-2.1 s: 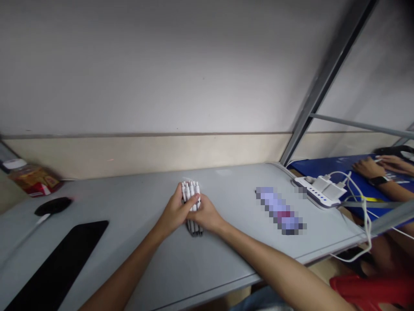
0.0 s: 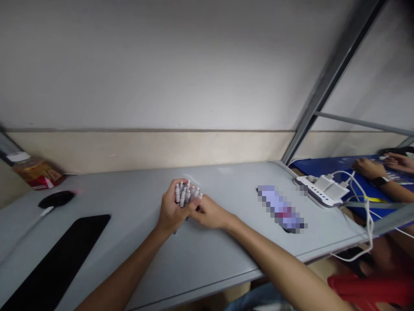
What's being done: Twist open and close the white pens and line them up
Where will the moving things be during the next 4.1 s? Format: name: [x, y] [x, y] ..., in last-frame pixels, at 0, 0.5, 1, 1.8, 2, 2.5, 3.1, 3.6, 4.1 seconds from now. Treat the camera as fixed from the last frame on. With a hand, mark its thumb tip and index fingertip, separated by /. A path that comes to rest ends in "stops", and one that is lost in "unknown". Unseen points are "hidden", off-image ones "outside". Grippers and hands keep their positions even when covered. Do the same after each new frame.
bunch of white pens: [186, 199] [188, 198] [184, 204] [178, 211] [178, 212] [177, 213] stops
white pen with grey grip: hidden hidden hidden [202, 195] [199, 191] [193, 200] [190, 201] stops
left hand: [198, 200]/[188, 185] [203, 199]/[191, 185] [196, 191]/[187, 182] [190, 193]/[182, 193] [189, 191]/[182, 185] [189, 189]/[188, 189] [188, 192]/[190, 189] [187, 191]/[188, 193] [184, 188]/[185, 189]
right hand: [186, 211]/[182, 211] [188, 213]/[185, 212] [183, 215]/[188, 223] [193, 195]/[196, 206] [193, 197]/[196, 206] [190, 208]/[187, 205] [185, 214]/[186, 199] [187, 216]/[189, 200] [186, 221]/[186, 198]

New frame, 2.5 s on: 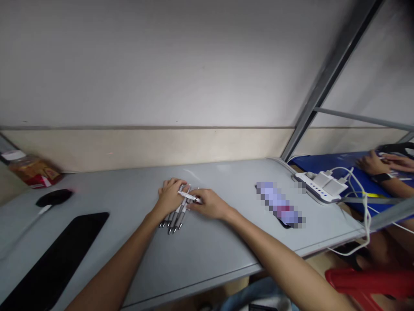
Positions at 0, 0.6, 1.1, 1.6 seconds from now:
right hand: [188, 206]/[186, 202] [183, 211]/[184, 196] [185, 213]/[187, 198] [184, 218]/[185, 196]

